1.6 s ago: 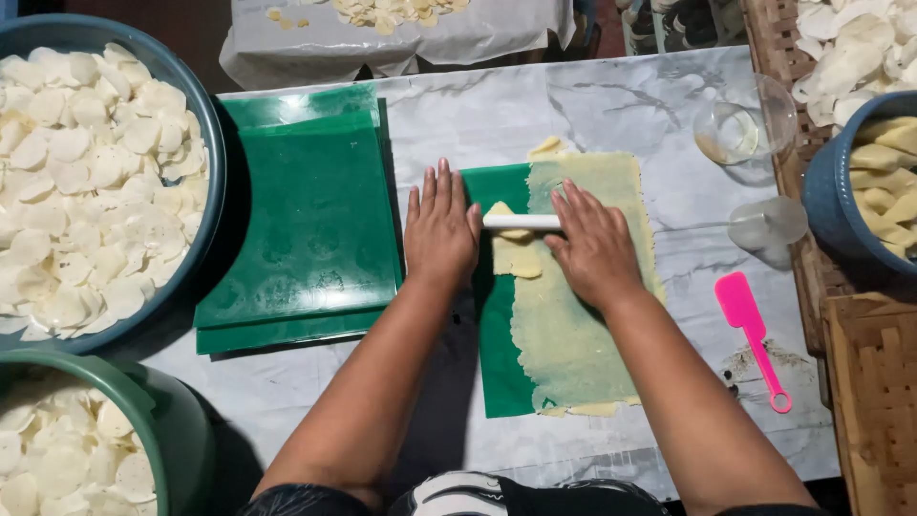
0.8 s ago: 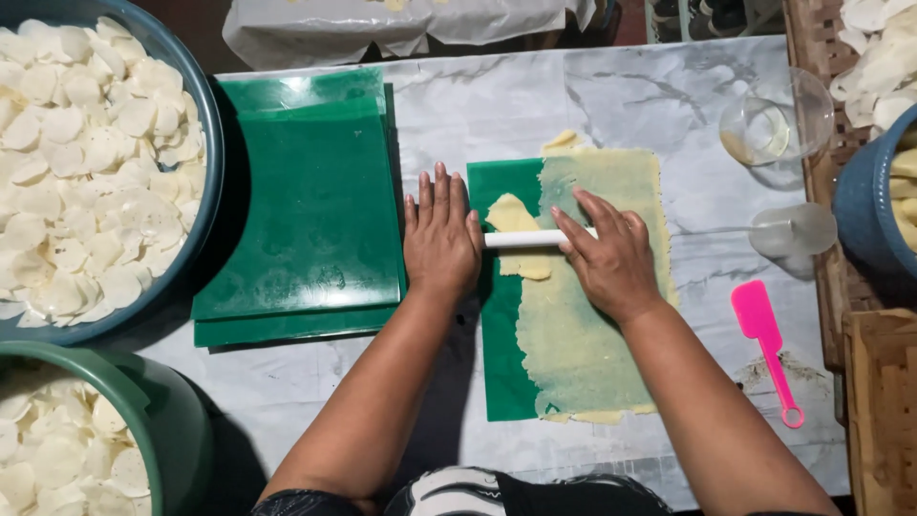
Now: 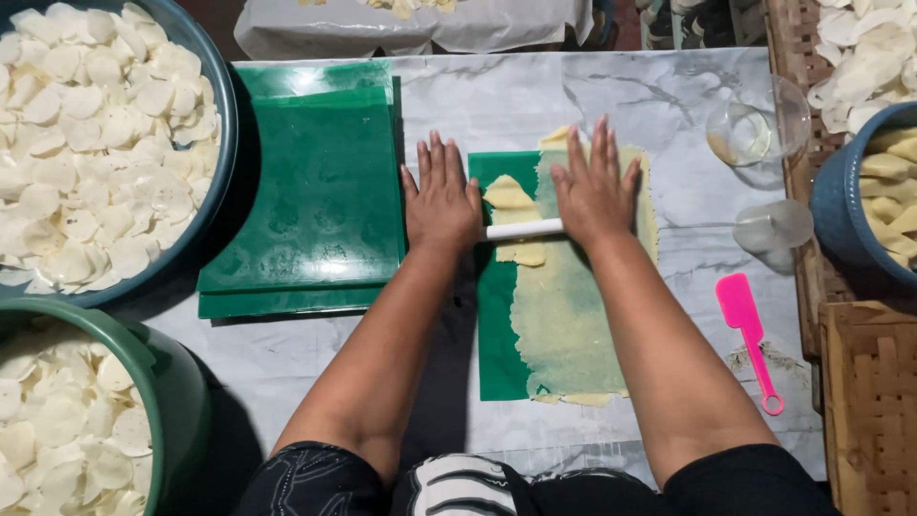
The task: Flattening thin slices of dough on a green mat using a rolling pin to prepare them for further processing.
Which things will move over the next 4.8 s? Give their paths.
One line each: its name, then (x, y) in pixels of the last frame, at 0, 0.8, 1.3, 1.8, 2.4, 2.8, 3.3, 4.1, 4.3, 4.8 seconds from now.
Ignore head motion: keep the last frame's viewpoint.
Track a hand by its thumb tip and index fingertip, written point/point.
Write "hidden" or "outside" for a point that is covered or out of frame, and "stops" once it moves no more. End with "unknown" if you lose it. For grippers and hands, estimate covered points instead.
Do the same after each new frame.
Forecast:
white rolling pin: (523, 229) (520, 230) (535, 305) (523, 243) (525, 267) (530, 285) (520, 211) (524, 236) (519, 211) (524, 236)
left hand: (474, 180)/(452, 135) (472, 188)/(453, 147) (499, 315)/(481, 274) (473, 186)/(451, 152) (473, 232)/(454, 193) (491, 281)/(477, 244) (476, 175)/(458, 138) (479, 231)/(459, 194) (473, 179)/(452, 144) (480, 236)/(458, 201)
right hand: (556, 160)/(576, 126) (550, 179)/(572, 140) (567, 330)/(577, 286) (544, 206)/(559, 165) (561, 242)/(571, 197) (565, 294)/(565, 271) (544, 181)/(562, 143) (552, 235)/(574, 191) (546, 177)/(565, 141) (552, 239)/(572, 197)

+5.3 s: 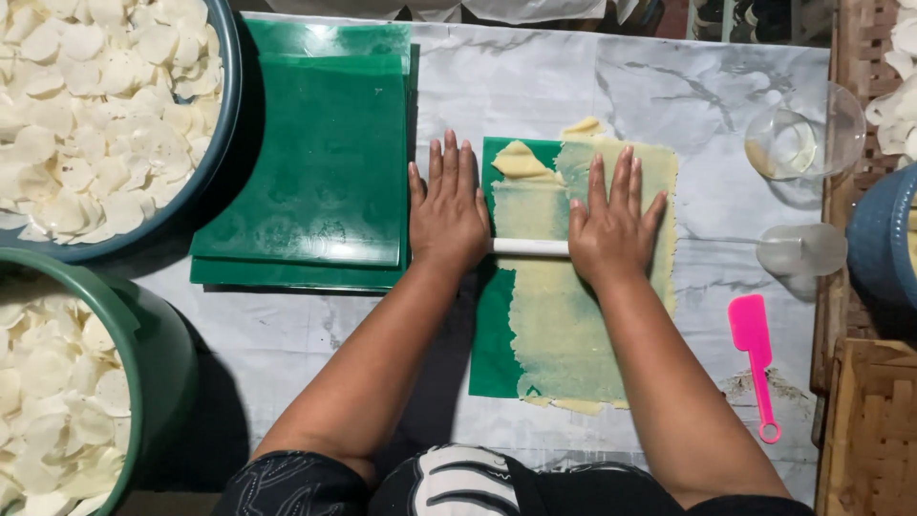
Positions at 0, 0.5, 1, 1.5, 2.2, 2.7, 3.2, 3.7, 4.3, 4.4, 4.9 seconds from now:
white rolling pin: (533, 248) (529, 284) (530, 298) (532, 323) (535, 352) (532, 281) (532, 287) (550, 217) (539, 183) (541, 186) (562, 220)
yellow lump of dough: (523, 163) (523, 163) (523, 163) (523, 163) (523, 163) (523, 163) (534, 168) (533, 189) stops
left hand: (481, 192)/(466, 145) (477, 272)/(464, 228) (485, 256)/(473, 207) (490, 275)/(468, 226) (497, 335)/(486, 292) (487, 174)/(469, 135) (519, 161)/(513, 162) (500, 192)/(482, 158) (487, 131)/(463, 89) (490, 133)/(464, 93) (493, 199)/(470, 160)
right hand: (574, 204)/(596, 158) (576, 276)/(601, 234) (570, 263)/(585, 216) (572, 273)/(588, 232) (564, 343)/(598, 296) (584, 216)/(598, 190) (569, 302)/(575, 282) (591, 236)/(584, 204) (559, 126)/(587, 79) (563, 131)/(586, 87) (559, 215)/(584, 169)

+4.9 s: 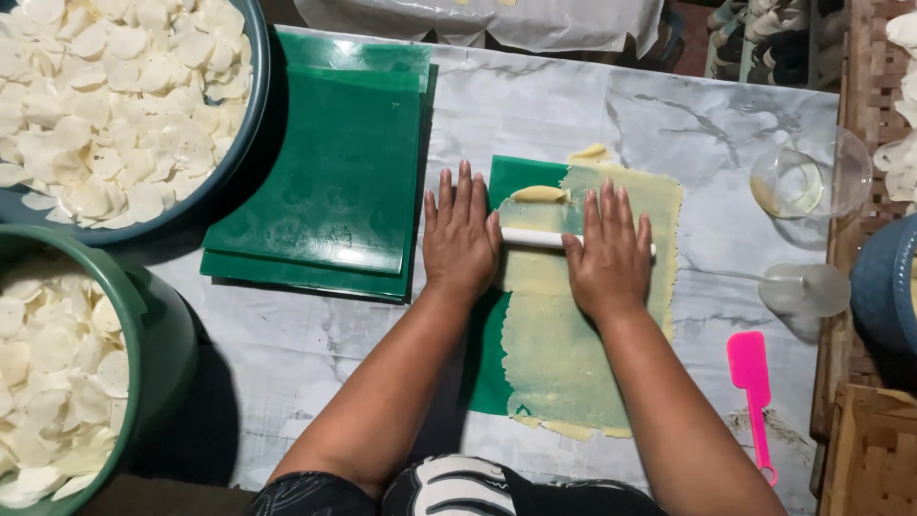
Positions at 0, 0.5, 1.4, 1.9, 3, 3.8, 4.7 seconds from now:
white rolling pin: (565, 241) (552, 219) (547, 268) (541, 295) (537, 351) (539, 395) (566, 201)
left hand: (498, 216)/(479, 177) (503, 142)/(484, 93) (495, 189)/(475, 146) (481, 259)/(477, 209) (488, 335)/(482, 291) (488, 370)/(477, 326) (497, 193)/(515, 181)
right hand: (563, 236)/(590, 193) (598, 147)/(635, 106) (617, 206)/(643, 175) (589, 273)/(604, 235) (582, 339)/(602, 296) (583, 377)/(592, 334) (613, 224)/(611, 191)

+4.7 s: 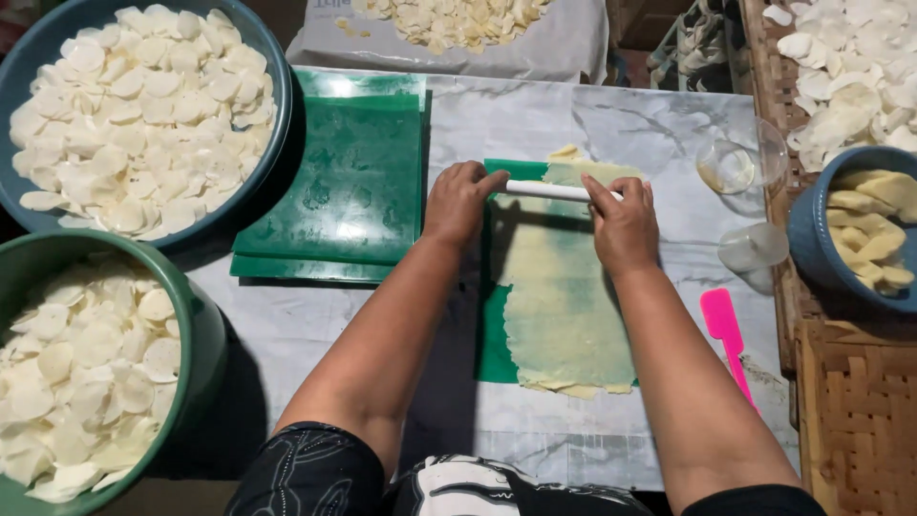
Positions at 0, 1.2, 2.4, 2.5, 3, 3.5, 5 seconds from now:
white rolling pin: (549, 191) (538, 175) (535, 202) (535, 192) (532, 195) (526, 168) (536, 285)
left hand: (490, 189)/(505, 178) (494, 160)/(475, 133) (491, 217)/(478, 183) (493, 194)/(476, 161) (489, 200)/(475, 162) (490, 133)/(471, 105) (489, 253)/(470, 218)
right hand: (591, 208)/(585, 178) (543, 170)/(577, 138) (536, 228)/(566, 188) (533, 197)/(565, 167) (531, 212)/(563, 174) (530, 147)/(563, 116) (573, 242)/(599, 215)

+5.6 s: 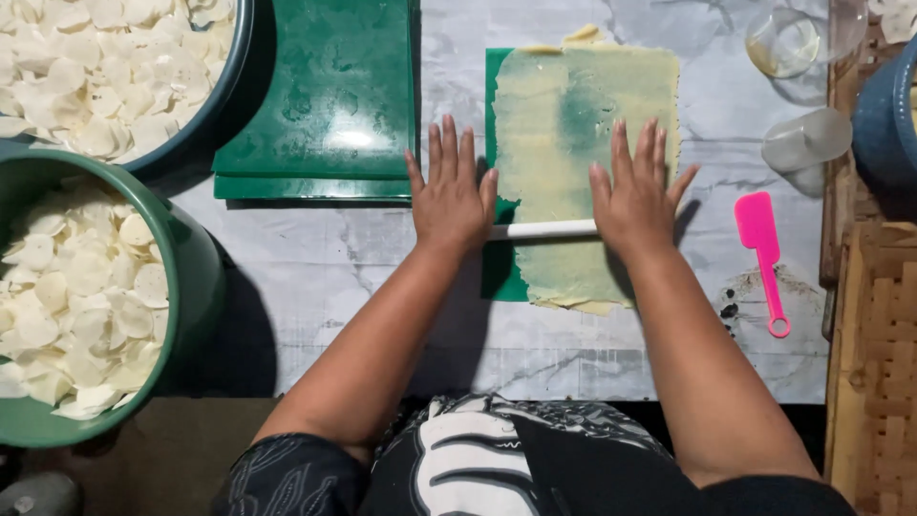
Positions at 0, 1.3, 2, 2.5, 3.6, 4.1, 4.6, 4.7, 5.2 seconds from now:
white rolling pin: (547, 229) (608, 258) (617, 253) (608, 245) (565, 180) (571, 182) (528, 151) (504, 151) (464, 185)
yellow strip of dough: hidden outside outside outside outside outside (882, 102) (712, 144) (503, 200)
left hand: (496, 173)/(467, 131) (543, 238)/(561, 220) (537, 237)/(565, 212) (539, 233)/(545, 218) (501, 206)/(499, 200) (505, 208)/(502, 199) (470, 204)/(471, 197) (447, 209)/(448, 200) (405, 228)/(398, 227)
right hand: (594, 168)/(619, 124) (754, 247)/(756, 235) outside outside outside outside (877, 117)/outside (712, 141)/(731, 121) (533, 177)/(548, 150)

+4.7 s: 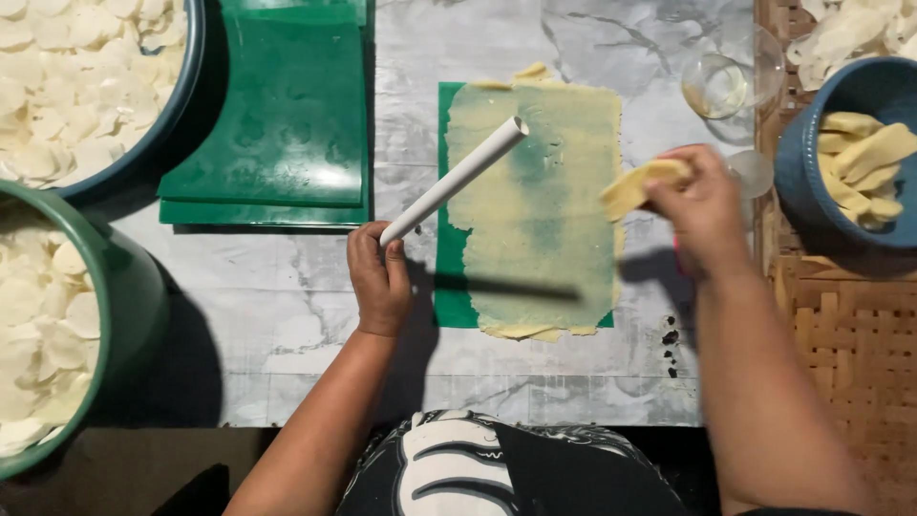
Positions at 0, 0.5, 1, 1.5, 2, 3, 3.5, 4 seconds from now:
white rolling pin: (449, 186) (412, 217) (464, 235) (464, 239) (472, 245) (469, 231) (472, 245) (469, 275)
yellow strip of dough: (642, 185) (454, 229) (451, 220) stops
left hand: (391, 242)/(394, 233) (353, 258)/(346, 256) (427, 222)/(414, 187) (431, 240)/(414, 197) (433, 229)/(418, 192) (430, 203)/(411, 163) (433, 201)/(420, 153) (427, 267)/(411, 227)
right hand: (643, 182)/(659, 164) (483, 207)/(496, 183) (486, 226)/(501, 185) (491, 246)/(509, 200) (495, 255)/(508, 211) (489, 205)/(511, 163) (501, 193)/(527, 154) (500, 266)/(524, 225)

